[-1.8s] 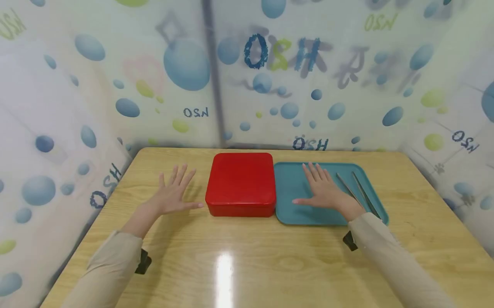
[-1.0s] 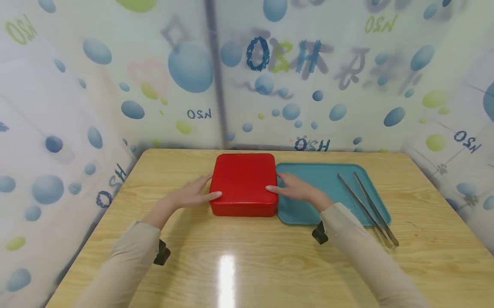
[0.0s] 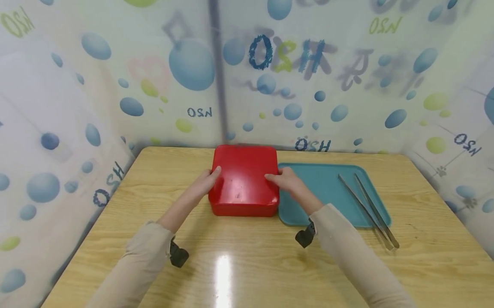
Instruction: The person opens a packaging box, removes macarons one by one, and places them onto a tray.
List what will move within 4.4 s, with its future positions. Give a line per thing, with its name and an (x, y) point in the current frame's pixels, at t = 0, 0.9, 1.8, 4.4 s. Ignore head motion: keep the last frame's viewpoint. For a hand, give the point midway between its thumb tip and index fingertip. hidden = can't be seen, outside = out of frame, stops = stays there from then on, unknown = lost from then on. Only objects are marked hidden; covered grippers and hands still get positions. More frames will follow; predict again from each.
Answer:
red square box lid: (244, 175) (220, 172) (185, 174) (170, 192)
left hand: (214, 170) (188, 168) (149, 165) (142, 188)
right hand: (265, 177) (241, 173) (206, 176) (183, 194)

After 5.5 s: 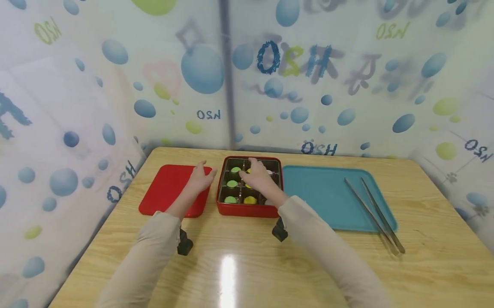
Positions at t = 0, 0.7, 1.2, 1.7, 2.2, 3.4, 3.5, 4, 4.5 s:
long metal tongs: (377, 216) (377, 216) (377, 216) (377, 216) (377, 213) (349, 184) (343, 179) (324, 163) (303, 157)
left hand: (205, 165) (221, 166) stops
right hand: (240, 164) (286, 166) (318, 175) unknown

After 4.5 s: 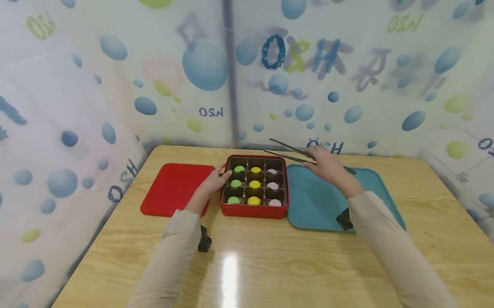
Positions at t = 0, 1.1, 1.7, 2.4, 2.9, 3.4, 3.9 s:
long metal tongs: (310, 158) (266, 154) (255, 152) (256, 150) (270, 143) (294, 141) (328, 145)
green macaron: (239, 169) (239, 169) (239, 169) (236, 166) (244, 158) (262, 154) (291, 155)
right hand: (299, 158) (260, 162) (250, 158) (251, 157) (264, 151) (286, 148) (317, 153)

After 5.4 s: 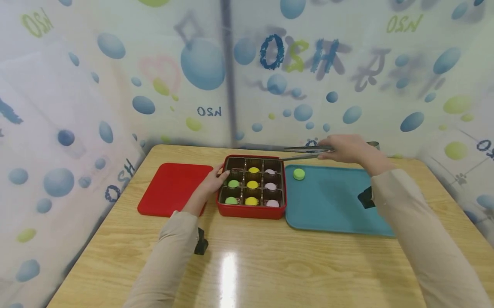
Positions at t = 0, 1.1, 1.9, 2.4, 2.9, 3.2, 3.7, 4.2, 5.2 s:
long metal tongs: (328, 151) (263, 162) (251, 161) (256, 156) (273, 149) (295, 146) (331, 146) (353, 156) (350, 148)
green macaron: (234, 184) (234, 184) (233, 185) (234, 178) (244, 171) (262, 167) (293, 162) (319, 172) (320, 176)
right hand: (314, 153) (256, 167) (246, 169) (252, 164) (269, 158) (286, 156) (321, 155) (344, 162) (336, 155)

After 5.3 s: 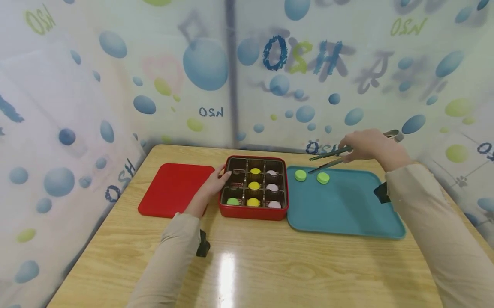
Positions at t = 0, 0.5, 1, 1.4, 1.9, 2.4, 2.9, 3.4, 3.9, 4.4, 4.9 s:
long metal tongs: (352, 151) (323, 155) (287, 169) (270, 175) (256, 175) (248, 179) (259, 171) (280, 165) (312, 158) (332, 156) (358, 157)
green macaron: (233, 201) (233, 201) (233, 201) (233, 201) (233, 201) (232, 201) (233, 196) (244, 186) (275, 177) (290, 171) (314, 170)
right hand: (337, 157) (308, 159) (279, 173) (264, 179) (250, 180) (246, 185) (252, 179) (273, 174) (304, 170) (320, 164) (344, 165)

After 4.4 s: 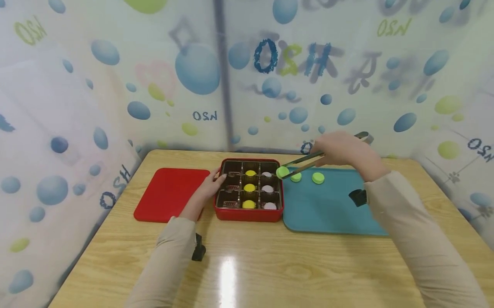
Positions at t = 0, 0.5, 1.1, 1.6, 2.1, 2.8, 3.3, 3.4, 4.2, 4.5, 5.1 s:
long metal tongs: (323, 157) (349, 157) (374, 162) (376, 161) (359, 159) (306, 160) (282, 157) (279, 155) (272, 156) (275, 155) (293, 151)
green macaron: (283, 172) (307, 171) (341, 179) (343, 179) (342, 180) (342, 180) (342, 180) (342, 180) (342, 180) hidden hidden
yellow macaron: (250, 173) (250, 173) (250, 173) (250, 173) (250, 173) (250, 173) (250, 173) (250, 173) (248, 173) (248, 170) (258, 162)
right hand: (312, 164) (335, 165) (364, 168) (366, 168) (346, 164) (294, 163) (275, 163) (275, 162) (266, 164) (269, 163) (285, 158)

